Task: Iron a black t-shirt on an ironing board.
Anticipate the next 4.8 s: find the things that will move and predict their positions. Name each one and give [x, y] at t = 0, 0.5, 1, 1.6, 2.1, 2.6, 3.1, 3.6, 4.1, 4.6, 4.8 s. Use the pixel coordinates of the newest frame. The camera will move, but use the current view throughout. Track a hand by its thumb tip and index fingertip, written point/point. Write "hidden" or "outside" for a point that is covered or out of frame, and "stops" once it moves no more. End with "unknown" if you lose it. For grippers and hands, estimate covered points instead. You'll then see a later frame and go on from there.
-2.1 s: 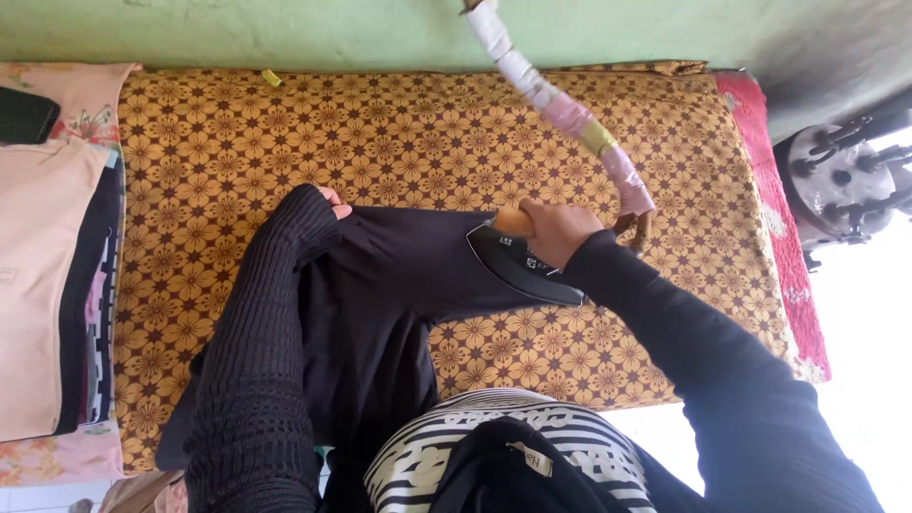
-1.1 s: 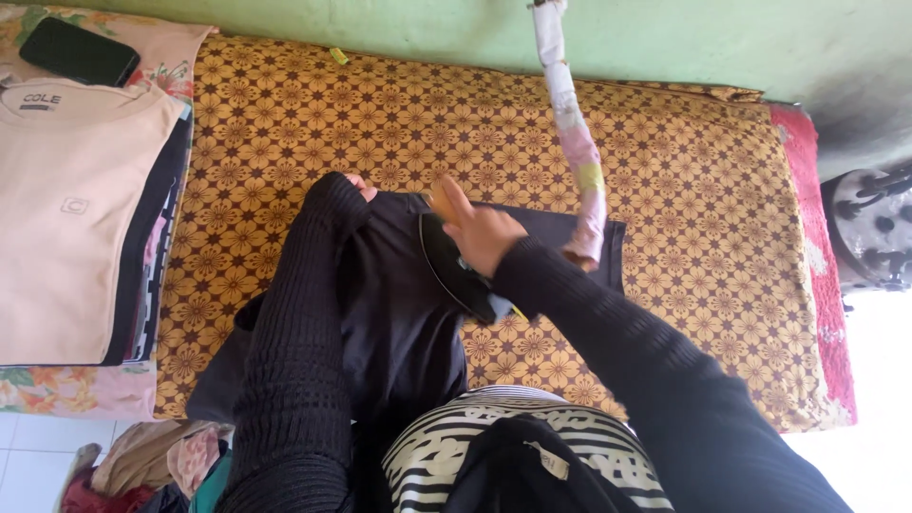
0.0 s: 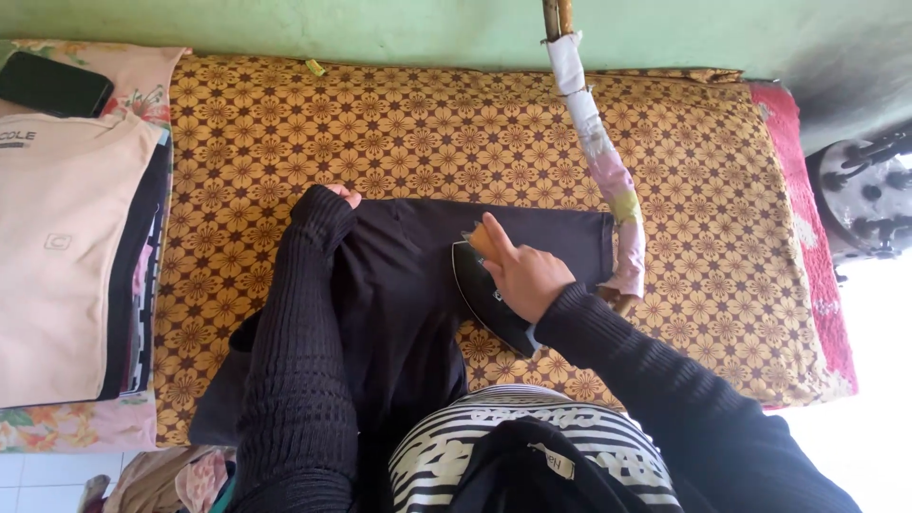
black t-shirt: [396, 325] [393, 325] [388, 326] [391, 326] [393, 324] [390, 325] [383, 322] [372, 330] [382, 340] [423, 394] [447, 449]
steam iron with wooden handle: [496, 292] [489, 255] [609, 266] [513, 239] [533, 227] [553, 246] [552, 273] [704, 215] [707, 190] [776, 195] [776, 195]
left hand: [358, 196]/[349, 209] [357, 199]/[346, 208] [352, 203]/[341, 212] [353, 202]/[342, 215] [357, 202]/[346, 214] [356, 200]/[346, 210] [352, 196]/[342, 208] [356, 198]/[338, 209] [388, 243]/[363, 219] [422, 286]/[401, 276] [440, 336]/[419, 316]
right hand: [486, 262]/[492, 208] [470, 208]/[476, 158] [607, 233]/[620, 188] [496, 208]/[493, 190] [523, 191]/[513, 175] [550, 220]/[539, 194] [545, 241]/[544, 225] [731, 171]/[746, 148] [708, 153]/[721, 169] [668, 224]/[664, 224] [527, 403]/[505, 368]

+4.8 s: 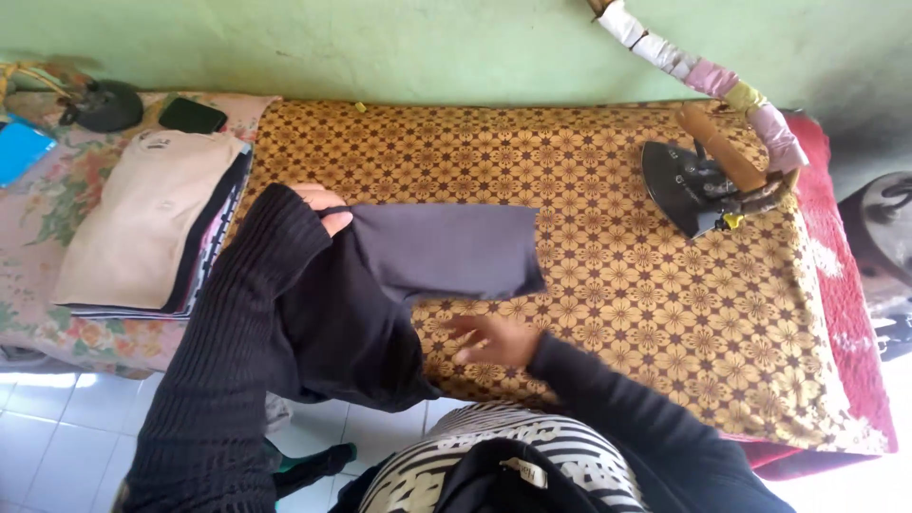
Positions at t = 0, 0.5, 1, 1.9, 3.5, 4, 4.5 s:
black t-shirt: [349, 313] [250, 371] [384, 322] [448, 216] [438, 8] [465, 180] [473, 184]
left hand: [349, 217]/[340, 207] [41, 398]/[28, 393] unknown
right hand: [465, 347]/[456, 322] [458, 414]/[455, 390] [671, 219]/[675, 206] [580, 302]/[586, 287] [761, 57]/[785, 29] [637, 265]/[649, 255] [644, 269]/[649, 274]

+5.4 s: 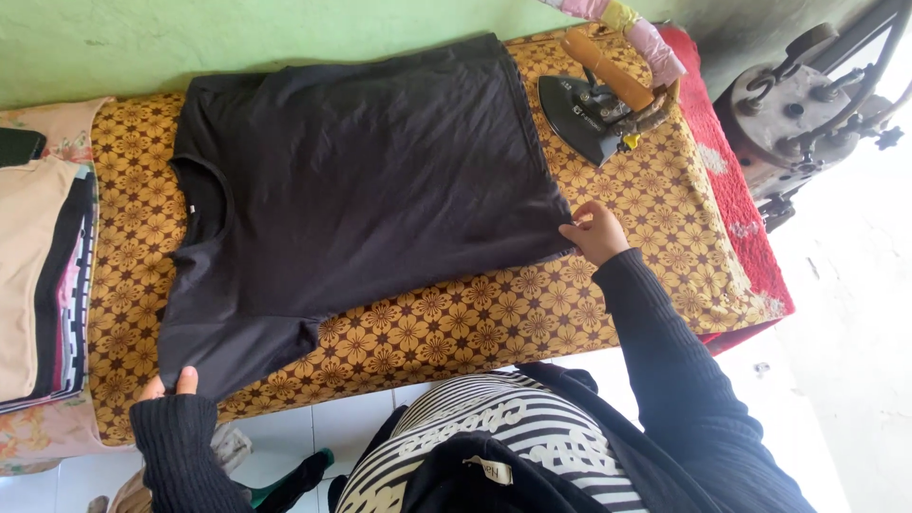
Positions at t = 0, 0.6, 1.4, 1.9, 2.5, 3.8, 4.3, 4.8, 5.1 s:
black t-shirt: [363, 185] [358, 185] [368, 219] [368, 221] [366, 210] [340, 200] [341, 193] [343, 210] [342, 220]
steam iron with wooden handle: [590, 111] [590, 111] [590, 111] [590, 111] [590, 111] [466, 245] [481, 250] [494, 264] [438, 216]
left hand: [190, 368]/[191, 382] [164, 404]/[153, 407] [218, 371]/[177, 375] [159, 315]/[155, 325] [178, 300]/[175, 319] [178, 288]/[173, 305] [177, 286]/[177, 306] [184, 296]/[171, 316] [177, 304]/[169, 320]
right hand: [563, 230]/[576, 223] [567, 240]/[579, 228] [560, 249]/[569, 231] [518, 250]/[534, 215] [534, 244]/[560, 208] [470, 220]/[466, 212] [490, 230]/[476, 220] [498, 245]/[498, 234] [436, 184]/[443, 177]

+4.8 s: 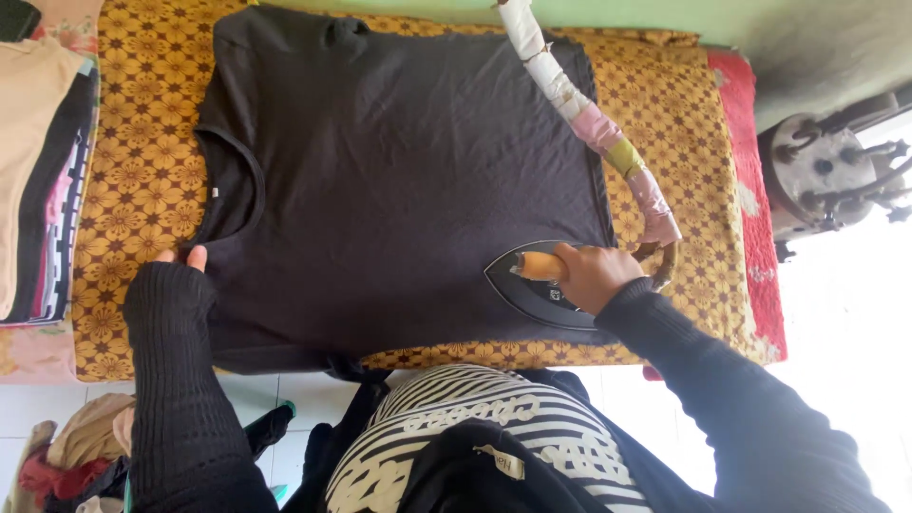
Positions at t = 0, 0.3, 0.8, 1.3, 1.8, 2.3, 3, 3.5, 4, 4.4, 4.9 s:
black t-shirt: [399, 192] [391, 200] [374, 203] [371, 196] [361, 202] [348, 214] [371, 220] [375, 213] [384, 199] [409, 195] [461, 206]
steam iron with wooden handle: [546, 285] [497, 221] [446, 236] [311, 196] [298, 226] [295, 237] [210, 308] [208, 338] [325, 333] [530, 310] [451, 316]
left hand: [193, 246]/[172, 263] [179, 250]/[167, 265] [187, 248]/[176, 256] [190, 248]/[179, 255] [190, 251]/[182, 256] [158, 298]/[139, 307] [215, 361]/[226, 372] [220, 357]/[233, 364] [221, 344]/[231, 352] [230, 342]/[236, 352] [296, 284]/[276, 252]
right hand: [559, 269]/[559, 256] [508, 188]/[514, 181] [453, 216]/[447, 207] [308, 158]/[310, 147] [289, 186]/[290, 175] [282, 197]/[282, 182] [194, 277]/[191, 263] [192, 310]/[185, 297] [315, 310]/[311, 297] [551, 294]/[546, 272] [457, 292]/[453, 280]

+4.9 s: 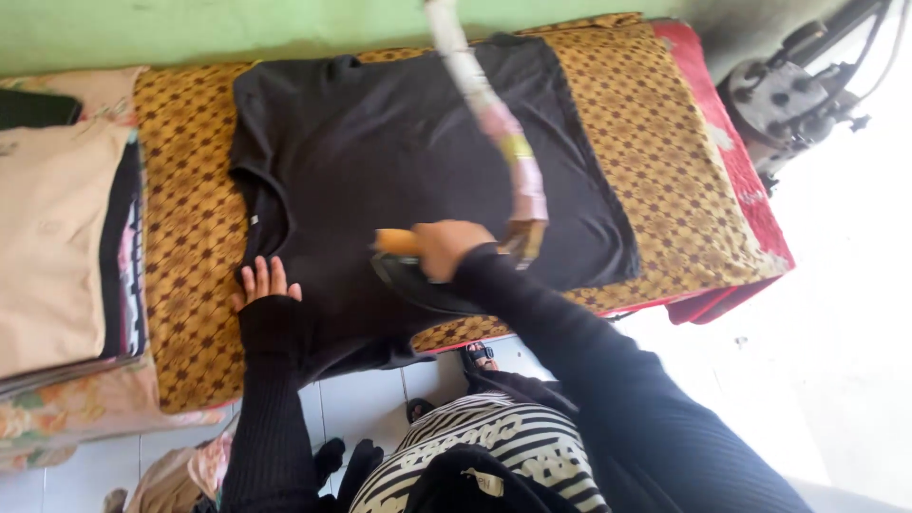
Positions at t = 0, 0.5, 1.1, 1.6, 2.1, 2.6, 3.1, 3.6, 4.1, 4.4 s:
black t-shirt: [420, 192] [420, 192] [420, 192] [420, 192] [420, 192] [420, 192] [420, 192] [437, 201] [475, 271] [465, 261]
steam iron with wooden handle: [430, 276] [550, 232] [594, 140] [539, 211] [644, 216] [658, 150] [651, 104] stops
left hand: [291, 288]/[269, 262] [295, 275]/[274, 249] [290, 282]/[271, 257] [278, 275]/[259, 248] [270, 275]/[251, 250] [279, 289]/[256, 261] [255, 305]/[217, 299] unknown
right hand: [430, 252]/[427, 246] [558, 205]/[554, 201] [617, 99]/[616, 98] [557, 198]/[550, 193] [668, 189]/[666, 189] [671, 121]/[681, 102] [662, 86]/[670, 82] [627, 210]/[637, 217] [697, 309]/[706, 313] [679, 307]/[693, 293]

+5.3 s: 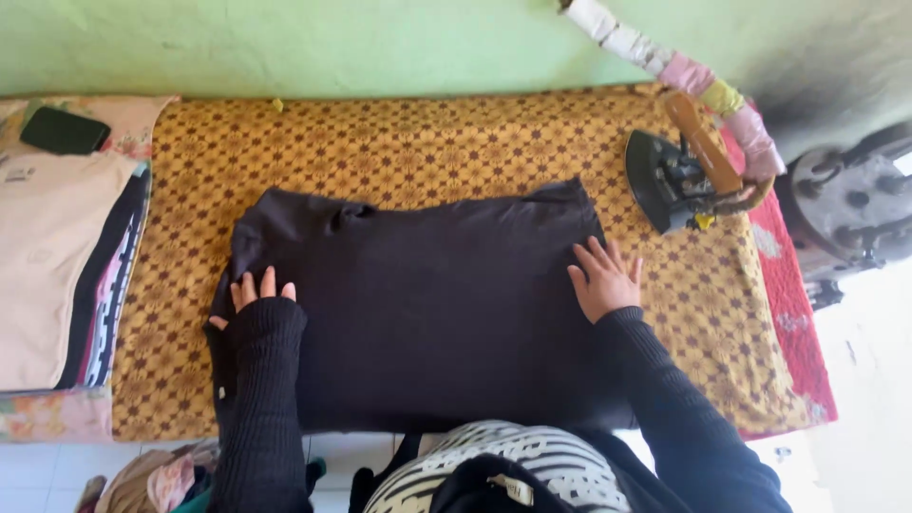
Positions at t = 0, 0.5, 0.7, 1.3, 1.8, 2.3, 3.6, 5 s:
black t-shirt: [428, 313] [419, 322] [424, 326] [411, 314] [418, 331] [435, 321] [447, 325] [436, 310]
left hand: [292, 282]/[266, 263] [245, 225]/[216, 226] [246, 218]/[226, 229] [254, 212]/[245, 217] [251, 219]/[249, 223] [378, 246]/[376, 226] [368, 230]/[362, 224] [388, 244]/[379, 213]
right hand: [568, 272]/[578, 243] [572, 209]/[570, 205] [563, 200]/[564, 197] [362, 192]/[357, 191] [410, 186]/[400, 170] [580, 215]/[581, 201] [589, 182]/[588, 180] [559, 282]/[575, 244]

